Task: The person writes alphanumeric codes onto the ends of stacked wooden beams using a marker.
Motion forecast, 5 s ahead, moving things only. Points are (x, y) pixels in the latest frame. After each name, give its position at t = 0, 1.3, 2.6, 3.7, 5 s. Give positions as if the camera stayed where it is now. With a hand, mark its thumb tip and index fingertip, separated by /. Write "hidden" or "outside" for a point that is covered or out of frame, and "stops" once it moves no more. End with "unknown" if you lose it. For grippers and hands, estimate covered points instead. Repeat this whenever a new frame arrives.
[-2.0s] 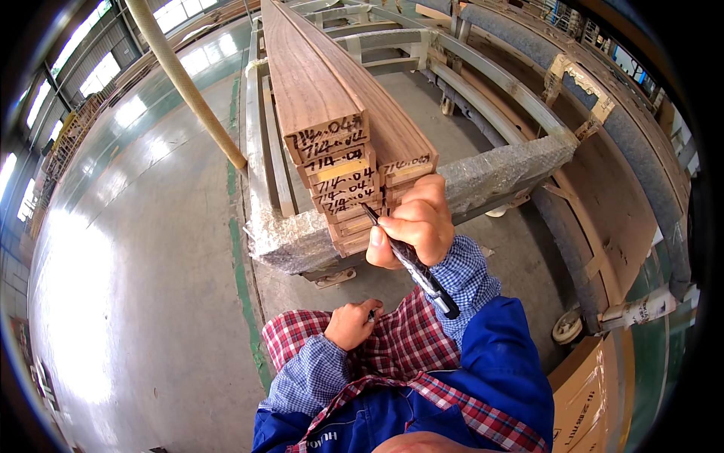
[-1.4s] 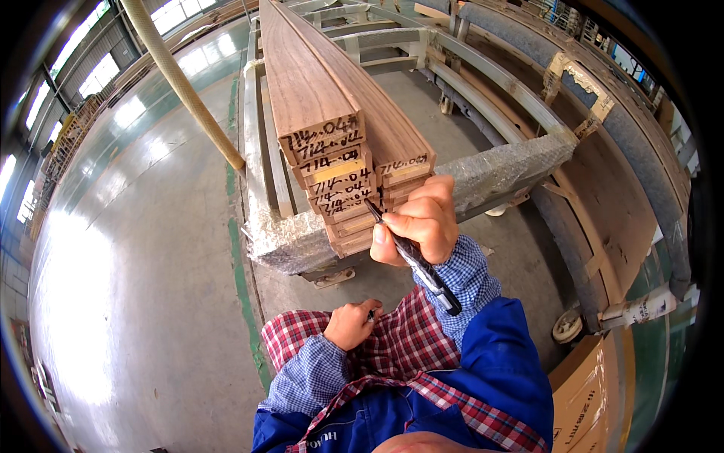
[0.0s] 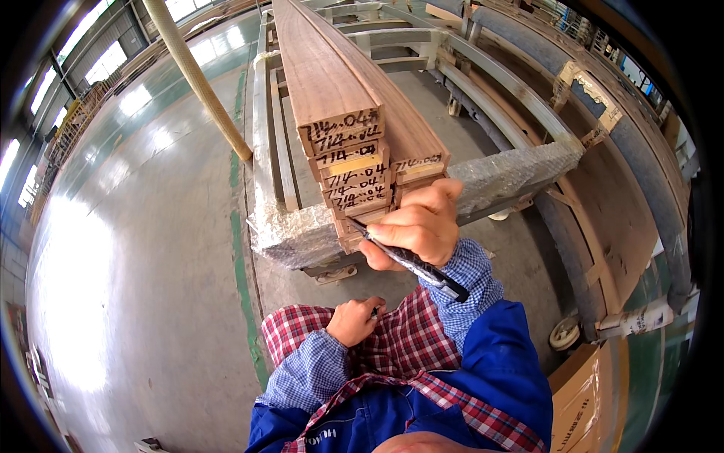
right hand: (363, 238)/(377, 228) (372, 233)/(382, 226) (388, 229)/(402, 225) (375, 241)/(384, 236) (371, 240)/(380, 235)

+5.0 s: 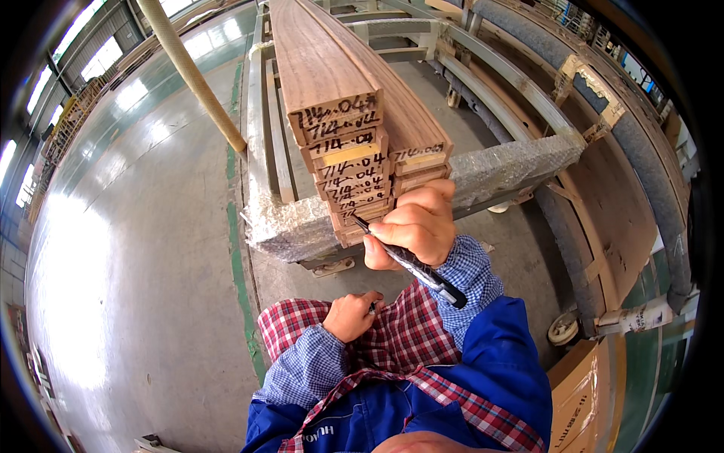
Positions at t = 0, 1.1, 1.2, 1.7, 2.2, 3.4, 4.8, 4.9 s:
black marker pen: (412, 263) (426, 262) (423, 262) (430, 263) (430, 262) (416, 268) (425, 266) (425, 266)
right hand: (369, 233)/(379, 228) (385, 229)/(393, 225) (385, 227)/(394, 223) (390, 228)/(402, 225) (395, 224)/(407, 221) (371, 240)/(378, 235) (386, 234)/(395, 233) (386, 234)/(395, 233)

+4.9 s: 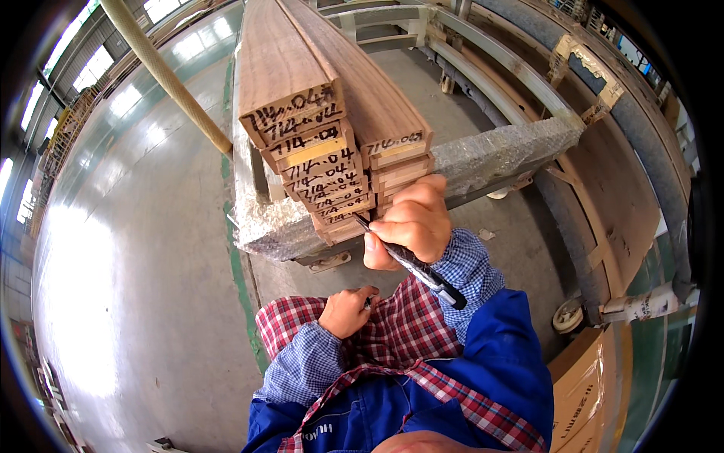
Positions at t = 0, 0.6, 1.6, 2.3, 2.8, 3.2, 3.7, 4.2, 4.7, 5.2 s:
black marker pen: (412, 263) (418, 261) (419, 266) (394, 267) (399, 266) (403, 266) (403, 266) (412, 265) (413, 265) (418, 269)
right hand: (371, 231)/(378, 229) (376, 227)/(385, 225) (372, 242)/(384, 236) (348, 246)/(355, 239) (355, 245)/(360, 238) (360, 242)/(365, 235) (361, 240)/(369, 235) (371, 239)/(379, 235) stops

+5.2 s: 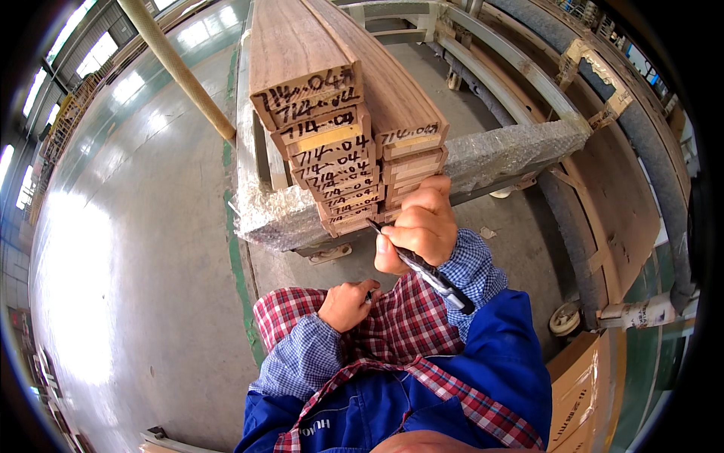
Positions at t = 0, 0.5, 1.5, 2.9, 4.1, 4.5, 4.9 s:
black marker pen: (421, 266) (393, 268) (401, 269) (414, 267) (419, 271) (426, 271) (396, 272)
right hand: (379, 233)/(388, 231) (352, 245)/(357, 241) (363, 241)/(369, 239) (376, 236)/(385, 235) (385, 234)/(394, 233) (384, 243)/(393, 240) (355, 251)/(360, 246)

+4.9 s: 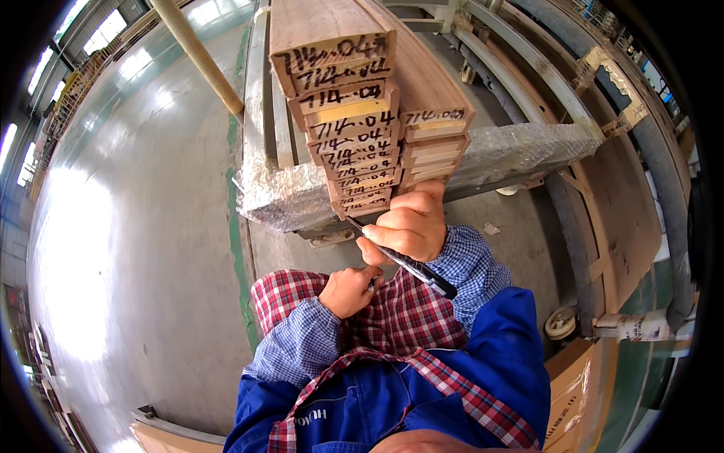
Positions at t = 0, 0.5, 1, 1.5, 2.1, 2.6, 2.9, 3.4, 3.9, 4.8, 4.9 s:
black marker pen: (403, 260) (402, 260) (405, 259) (405, 260) (416, 264) (414, 259) (417, 258) (417, 258) (421, 258) (408, 263) (406, 262)
right hand: (361, 236)/(368, 232) (360, 233)/(367, 229) (365, 232)/(372, 230) (366, 231)/(373, 228) (378, 236)/(384, 231) (378, 229)/(384, 227) (380, 228)/(386, 225) (380, 226)/(389, 225) (388, 226)/(395, 224) (368, 240)/(375, 237) (365, 239)/(371, 235)

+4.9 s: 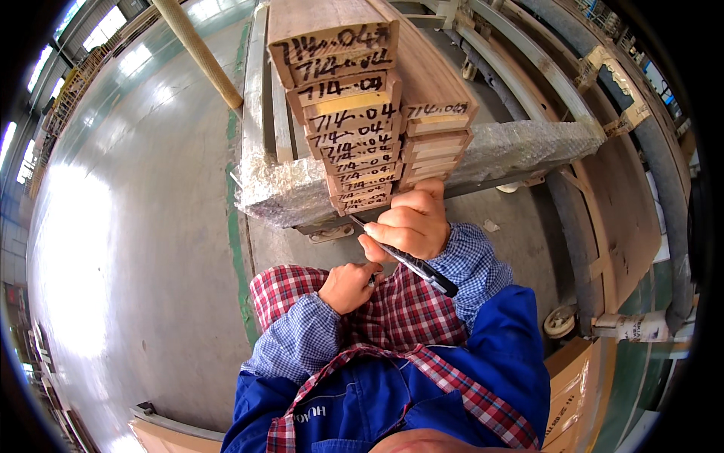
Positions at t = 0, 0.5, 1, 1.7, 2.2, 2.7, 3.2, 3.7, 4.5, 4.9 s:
black marker pen: (405, 258) (400, 259) (407, 259) (407, 258) (411, 258) (413, 259) (416, 258) (431, 254) (426, 257) (478, 227)
right hand: (364, 235)/(370, 230) (362, 231)/(367, 227) (368, 231)/(374, 228) (371, 225)/(378, 224) (378, 224)/(383, 224) (381, 225)/(387, 224) (380, 226)/(389, 223) (394, 221)/(403, 220) (392, 223)/(398, 223) (424, 207)/(460, 190)

